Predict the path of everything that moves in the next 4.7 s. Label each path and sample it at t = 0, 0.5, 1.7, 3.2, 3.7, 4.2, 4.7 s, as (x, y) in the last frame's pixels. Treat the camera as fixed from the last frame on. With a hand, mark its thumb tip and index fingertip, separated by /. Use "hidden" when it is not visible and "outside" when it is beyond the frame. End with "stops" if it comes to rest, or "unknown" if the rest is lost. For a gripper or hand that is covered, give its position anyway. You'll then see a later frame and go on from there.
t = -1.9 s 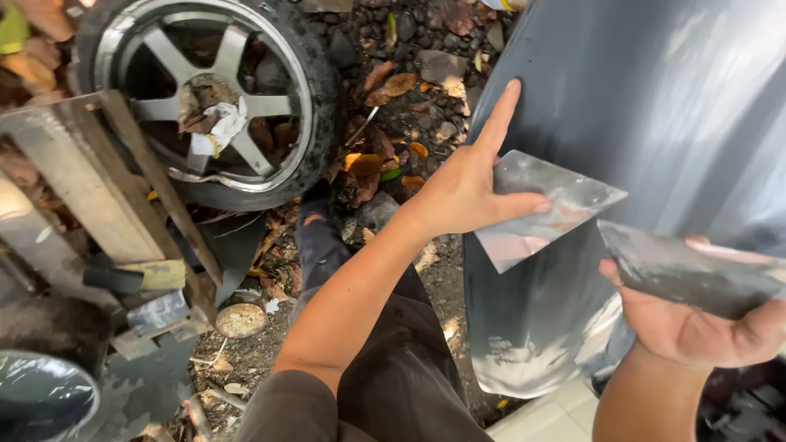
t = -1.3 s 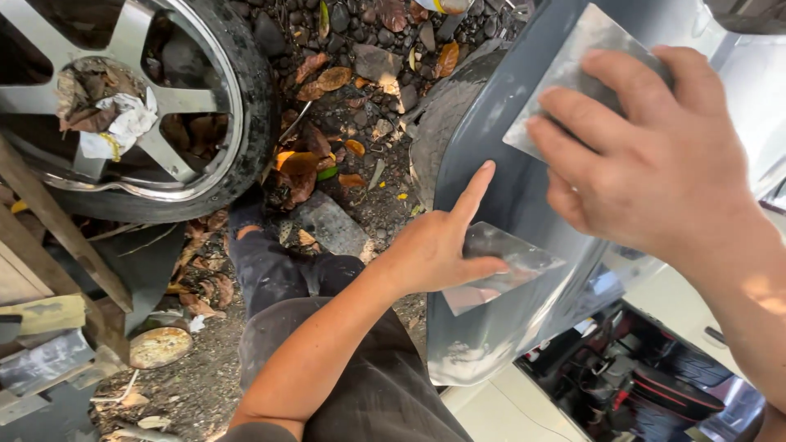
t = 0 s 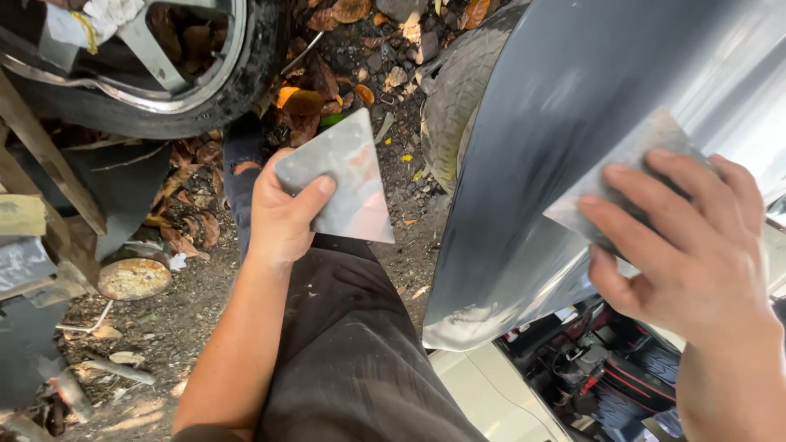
wide metal putty spreader with pink filler: (341, 178) (468, 224) (456, 278) (398, 324) (414, 308) (410, 325) (407, 351)
smaller metal putty spreader: (626, 184) (626, 127) (545, 126) (549, 286) (543, 287) (497, 314) (464, 310)
left hand: (326, 182)/(312, 165) (459, 237)/(488, 129) (452, 289)/(460, 183) (396, 327)/(408, 275) (416, 314)/(452, 257) (409, 331)/(439, 293) (407, 356)/(421, 293)
right hand: (602, 241)/(595, 202) (612, 197)/(595, 149) (531, 185)/(512, 158) (535, 317)/(524, 293) (524, 318)/(514, 294) (488, 340)/(476, 322) (467, 331)/(452, 318)

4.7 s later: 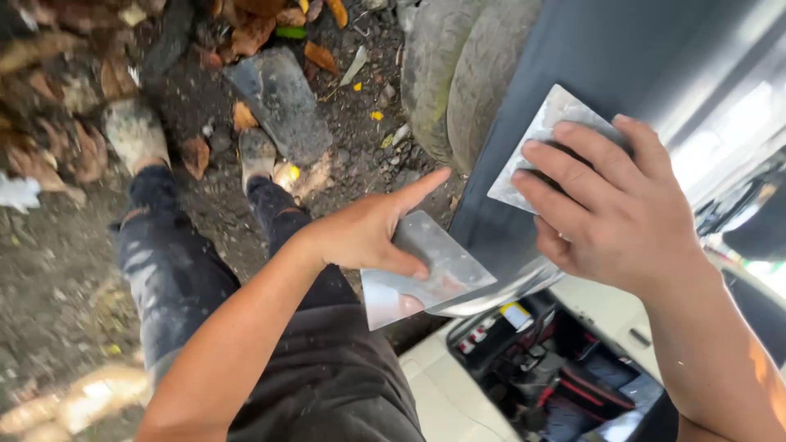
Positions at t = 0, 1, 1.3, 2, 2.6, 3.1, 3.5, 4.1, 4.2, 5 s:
wide metal putty spreader with pink filler: (420, 270) (455, 267) (448, 275) (438, 276) (443, 275) (445, 276) (448, 276) (449, 274) (447, 273) (441, 309)
smaller metal putty spreader: (555, 153) (559, 121) (582, 127) (548, 130) (607, 99) (595, 51) (607, 100) (572, 100) (587, 102) (516, 226)
left hand: (419, 279)/(449, 166) (450, 262)/(452, 191) (448, 274)/(454, 202) (443, 276)/(447, 201) (446, 276)/(450, 200) (447, 276)/(450, 202) (448, 276)/(452, 200) (448, 274)/(450, 198) (447, 275)/(449, 200) (442, 311)/(446, 240)
right hand: (551, 202)/(530, 171) (559, 178)/(531, 148) (568, 184)/(550, 156) (538, 181)/(528, 157) (591, 158)/(580, 129) (582, 118)/(572, 84) (597, 167)/(587, 129) (562, 161)/(552, 132) (568, 170)/(572, 142) (518, 266)/(503, 248)

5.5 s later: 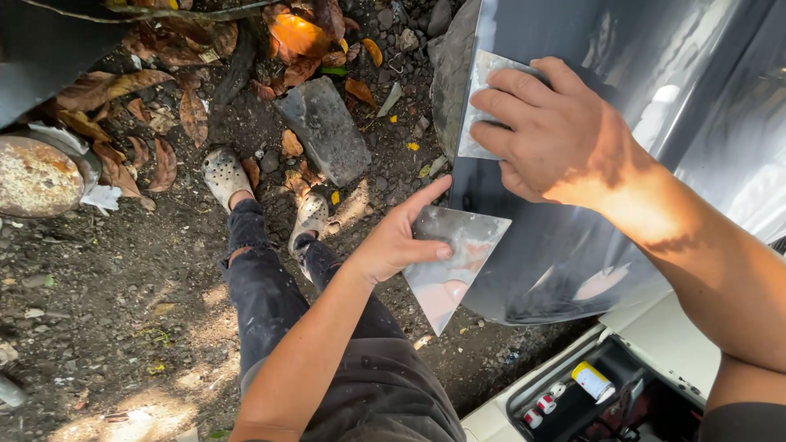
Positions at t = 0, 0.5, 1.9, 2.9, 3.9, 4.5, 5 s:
wide metal putty spreader with pink filler: (452, 255) (451, 277) (448, 286) (394, 280) (408, 274) (388, 320) (430, 383)
smaller metal putty spreader: (500, 107) (512, 143) (485, 185) (500, 198) (518, 245) (436, 351) (432, 371)
left hand: (449, 254)/(451, 183) (448, 274)/(455, 205) (445, 284)/(453, 219) (378, 277)/(383, 241) (396, 271)/(400, 249) (374, 323)/(368, 302) (416, 399)/(417, 396)
right hand: (508, 161)/(485, 129) (526, 195)/(500, 167) (496, 225)/(470, 200) (515, 240)/(492, 214) (530, 288)/(508, 263) (443, 384)/(430, 349) (432, 408)/(422, 394)

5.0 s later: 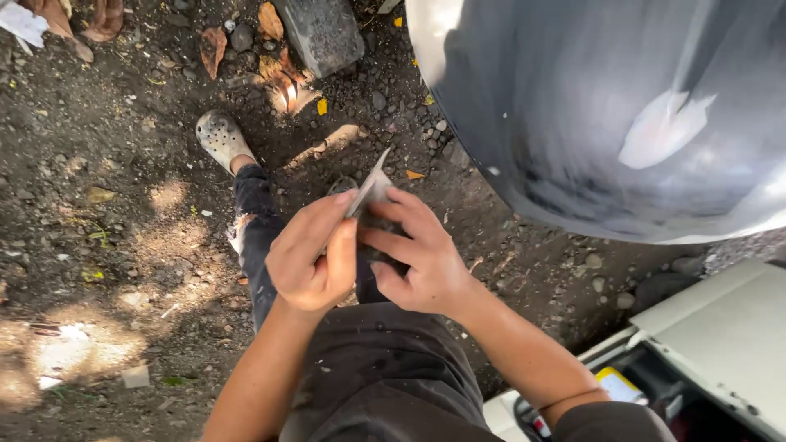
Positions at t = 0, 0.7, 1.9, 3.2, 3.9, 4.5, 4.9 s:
wide metal putty spreader with pink filler: (366, 187) (370, 238) (385, 275) (354, 200) (424, 234) (386, 169) (406, 176)
smaller metal putty spreader: (383, 203) (430, 253) (486, 284) (460, 254) (446, 270) (484, 226) (503, 241)
left hand: (343, 218)/(339, 200) (361, 255)/(353, 236) (385, 284)/(378, 249) (348, 199)/(348, 175) (417, 236)/(418, 225) (389, 174)/(391, 135) (405, 179)/(413, 145)
right hand: (380, 265)/(363, 234) (416, 291)/(423, 262) (474, 301)/(490, 278) (448, 266)/(462, 250) (423, 286)/(444, 269) (464, 235)/(526, 229) (472, 246)/(503, 237)

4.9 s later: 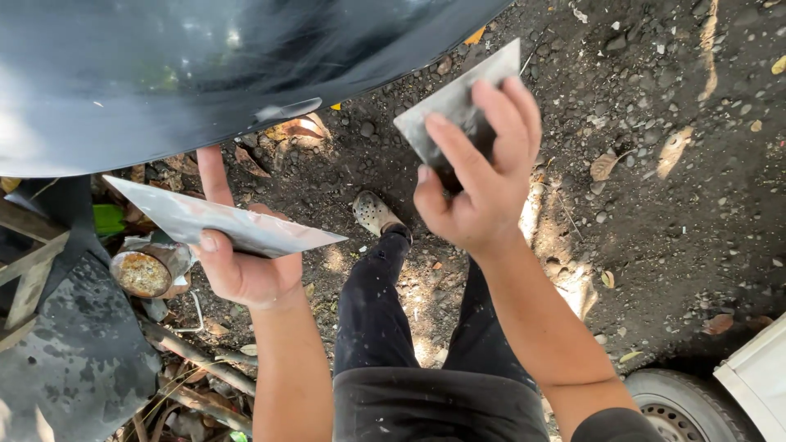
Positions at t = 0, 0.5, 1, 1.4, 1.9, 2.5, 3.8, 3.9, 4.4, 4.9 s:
wide metal putty spreader with pink filler: (224, 222) (213, 213) (214, 220) (214, 220) (219, 221) (218, 219) (216, 213) (217, 211) (218, 212) (305, 214)
smaller metal putty spreader: (461, 113) (458, 97) (432, 87) (408, 115) (411, 104) (442, 89) (442, 101) (437, 99) (451, 98) (498, 113)
left hand: (210, 239)/(192, 188) (200, 238)/(194, 186) (200, 236)/(177, 186) (198, 235)/(182, 187) (202, 234)/(182, 188) (204, 233)/(185, 192) (201, 229)/(175, 173) (200, 226)/(173, 172) (203, 227)/(179, 169) (294, 230)/(276, 194)
right hand: (427, 168)/(432, 123) (433, 144)/(431, 103) (392, 127)/(377, 102) (373, 146)/(356, 127) (369, 138)/(359, 118) (403, 132)/(405, 93) (403, 139)/(404, 109) (399, 141)/(399, 111) (410, 141)/(418, 104) (483, 167)/(486, 119)

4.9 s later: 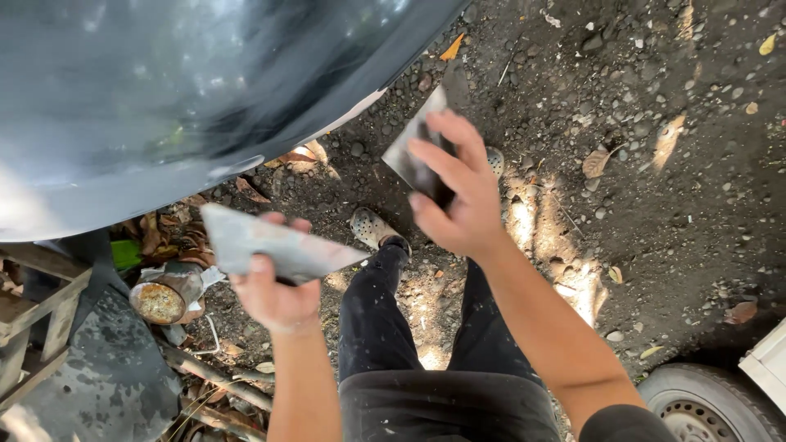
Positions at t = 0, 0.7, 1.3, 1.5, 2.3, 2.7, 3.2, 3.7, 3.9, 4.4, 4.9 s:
wide metal putty spreader with pink filler: (273, 246) (522, 129) (594, 75) (602, 14) outside outside outside hidden hidden hidden hidden
smaller metal putty spreader: (424, 145) (602, 127) outside outside outside outside outside outside hidden hidden hidden
left hand: (261, 261)/(246, 229) (507, 146)/(493, 124) (576, 78)/(569, 42) (588, 19)/outside outside outside outside unknown
right hand: (419, 192)/(412, 152) (574, 198)/(576, 151) (732, 24)/outside outside outside outside outside outside unknown

